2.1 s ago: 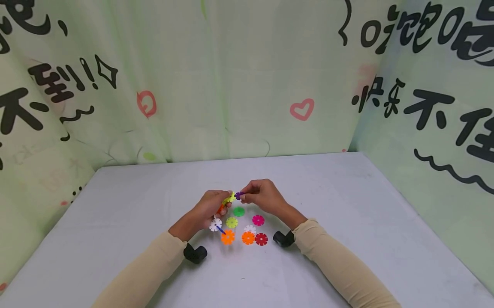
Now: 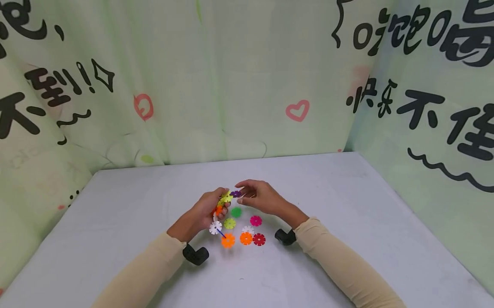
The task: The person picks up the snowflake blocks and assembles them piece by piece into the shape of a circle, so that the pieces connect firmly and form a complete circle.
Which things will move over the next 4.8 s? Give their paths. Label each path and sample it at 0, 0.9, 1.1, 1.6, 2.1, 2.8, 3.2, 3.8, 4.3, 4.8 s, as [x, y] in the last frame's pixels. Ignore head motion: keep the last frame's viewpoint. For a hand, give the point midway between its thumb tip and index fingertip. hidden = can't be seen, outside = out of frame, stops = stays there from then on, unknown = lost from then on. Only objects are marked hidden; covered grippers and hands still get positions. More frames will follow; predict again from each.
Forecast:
purple snowflake block: [236, 194] [229, 193] [228, 193] [230, 195] [234, 196] [233, 195] hidden hidden hidden [222, 200]
pink snowflake block: [255, 221] [256, 221] [255, 221] [248, 206] [245, 195] [239, 190] [238, 192] [239, 191] [234, 193] [228, 193]
right hand: [244, 195] [261, 219] [261, 219] [253, 205] [250, 193] [247, 186] [246, 189] [247, 188] [247, 191] [245, 206]

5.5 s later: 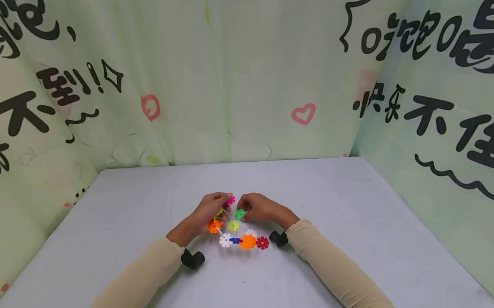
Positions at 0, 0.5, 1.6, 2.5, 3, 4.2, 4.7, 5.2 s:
green snowflake block: [240, 214] [242, 214] [242, 197] [240, 202] [239, 201] [236, 199] stops
orange snowflake block: [250, 241] [250, 241] [250, 241] [250, 241] [250, 241] [250, 241] [249, 236] [246, 222]
right hand: [247, 213] [249, 210] [250, 195] [249, 202] [249, 201] [253, 232] [255, 234] [252, 219]

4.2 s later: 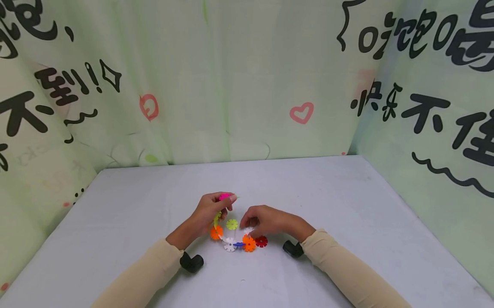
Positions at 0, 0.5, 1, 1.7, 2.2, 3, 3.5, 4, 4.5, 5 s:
multicolored snowflake block chain: [216, 233] [215, 234] [214, 234] [214, 234] [217, 234] [215, 234] [218, 239] [215, 240] [216, 242] [215, 244]
pink snowflake block: [225, 196] [225, 197] [223, 196] [224, 197] [226, 196] [223, 196] [223, 203] [219, 210] [219, 214] [216, 219]
green snowflake block: [235, 198] [235, 198] [233, 198] [235, 199] [237, 199] hidden hidden hidden hidden [221, 211]
orange snowflake block: [248, 240] [248, 234] [244, 221] [247, 196] [246, 196] [242, 195] [240, 198] [232, 199] [232, 202] [229, 205]
right hand: [252, 231] [254, 233] [251, 217] [253, 194] [252, 193] [252, 193] [251, 194] [254, 201] [257, 221] [258, 227]

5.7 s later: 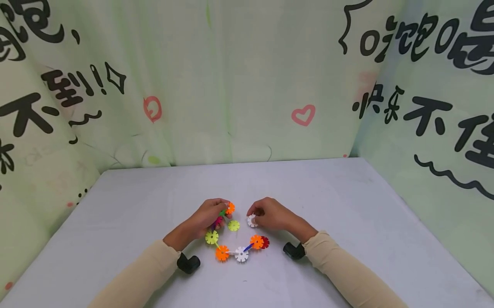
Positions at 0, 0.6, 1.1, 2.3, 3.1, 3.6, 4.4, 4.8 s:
purple snowflake block: hidden hidden hidden [216, 228] [206, 235] [209, 236] [215, 238] [217, 238]
pink snowflake block: [218, 222] [219, 221] [222, 222] [220, 221] [206, 226] [208, 228] [214, 230] [216, 230]
green snowflake block: [223, 213] [224, 215] [227, 214] [225, 212] [210, 217] [215, 220] [219, 222] [222, 221]
orange snowflake block: [230, 208] [232, 209] [234, 209] [230, 206] [216, 211] [218, 213] [224, 216] [227, 215]
white snowflake block: [252, 221] [249, 209] [245, 205] [239, 203] [222, 206] [226, 206] [231, 207] [234, 206]
yellow-green snowflake block: [234, 226] [234, 226] [234, 226] [234, 226] [233, 226] [235, 224] [244, 211] [245, 203]
right hand: [257, 218] [253, 208] [251, 204] [246, 203] [241, 224] [243, 220] [251, 206] [251, 200]

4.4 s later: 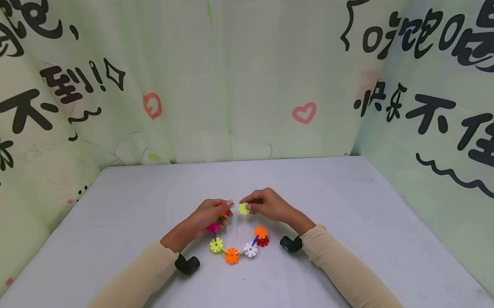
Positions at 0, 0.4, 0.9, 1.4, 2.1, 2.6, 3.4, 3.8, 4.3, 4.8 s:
multicolored snowflake block chain: [222, 251] [224, 251] [227, 250] [232, 246] [230, 250] [223, 253] [222, 259] [223, 260] stops
purple snowflake block: [215, 236] [217, 236] [219, 235] [224, 233] [224, 240] [218, 243] [218, 249] [220, 250] stops
pink snowflake block: [214, 228] [216, 228] [218, 227] [221, 225] [222, 230] [215, 233] [215, 240] stops
green snowflake block: [219, 220] [222, 219] [223, 219] [224, 219] [226, 220] [220, 224] [219, 229] stops
orange snowflake block: [224, 214] [227, 213] [227, 212] [226, 205] [229, 211] [226, 218] [225, 222] stops
white snowflake block: [231, 205] [234, 205] hidden hidden hidden [233, 217] stops
left hand: [240, 204] [243, 205] [244, 205] [247, 202] [251, 208] [245, 208] [245, 210] stops
right hand: [251, 205] [251, 198] [250, 199] [251, 198] [254, 202] [263, 226] [270, 236] [270, 234] stops

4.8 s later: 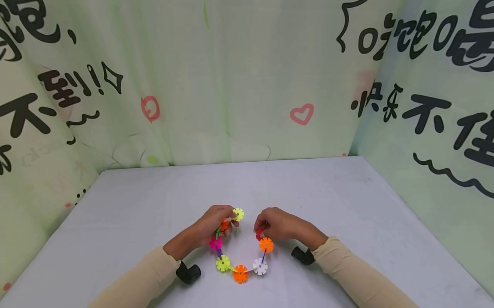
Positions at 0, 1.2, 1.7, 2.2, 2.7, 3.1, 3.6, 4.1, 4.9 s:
multicolored snowflake block chain: [224, 264] [225, 263] [226, 264] [227, 258] [230, 256] [231, 234] [234, 231] [238, 235] [240, 239]
purple snowflake block: [219, 254] [220, 253] [221, 254] [221, 249] [224, 248] [223, 231] [226, 228] [230, 233] [231, 237]
pink snowflake block: [216, 244] [216, 244] [217, 245] [216, 240] [218, 238] [214, 226] [216, 224] [221, 229] [222, 233]
green snowflake block: [218, 233] [219, 233] [219, 234] [218, 231] [220, 229] [211, 217] [212, 216] [214, 220] [217, 225]
orange snowflake block: [225, 226] [224, 226] [225, 227] [223, 222] [226, 219] [211, 207] [213, 207] [220, 211] [220, 215]
yellow-green snowflake block: [239, 214] [237, 213] [237, 214] [234, 208] [236, 205] [216, 189] [217, 189] [225, 196] [227, 199]
red snowflake block: [260, 234] [248, 212] [247, 212] [243, 208] [244, 204] [225, 185] [224, 184] [234, 193] [235, 196]
left hand: [243, 216] [244, 211] [245, 211] [244, 203] [243, 199] [223, 185] [224, 184] [234, 191] [235, 194]
right hand: [266, 233] [257, 212] [255, 214] [252, 212] [251, 206] [261, 189] [256, 190] [256, 193] [254, 195]

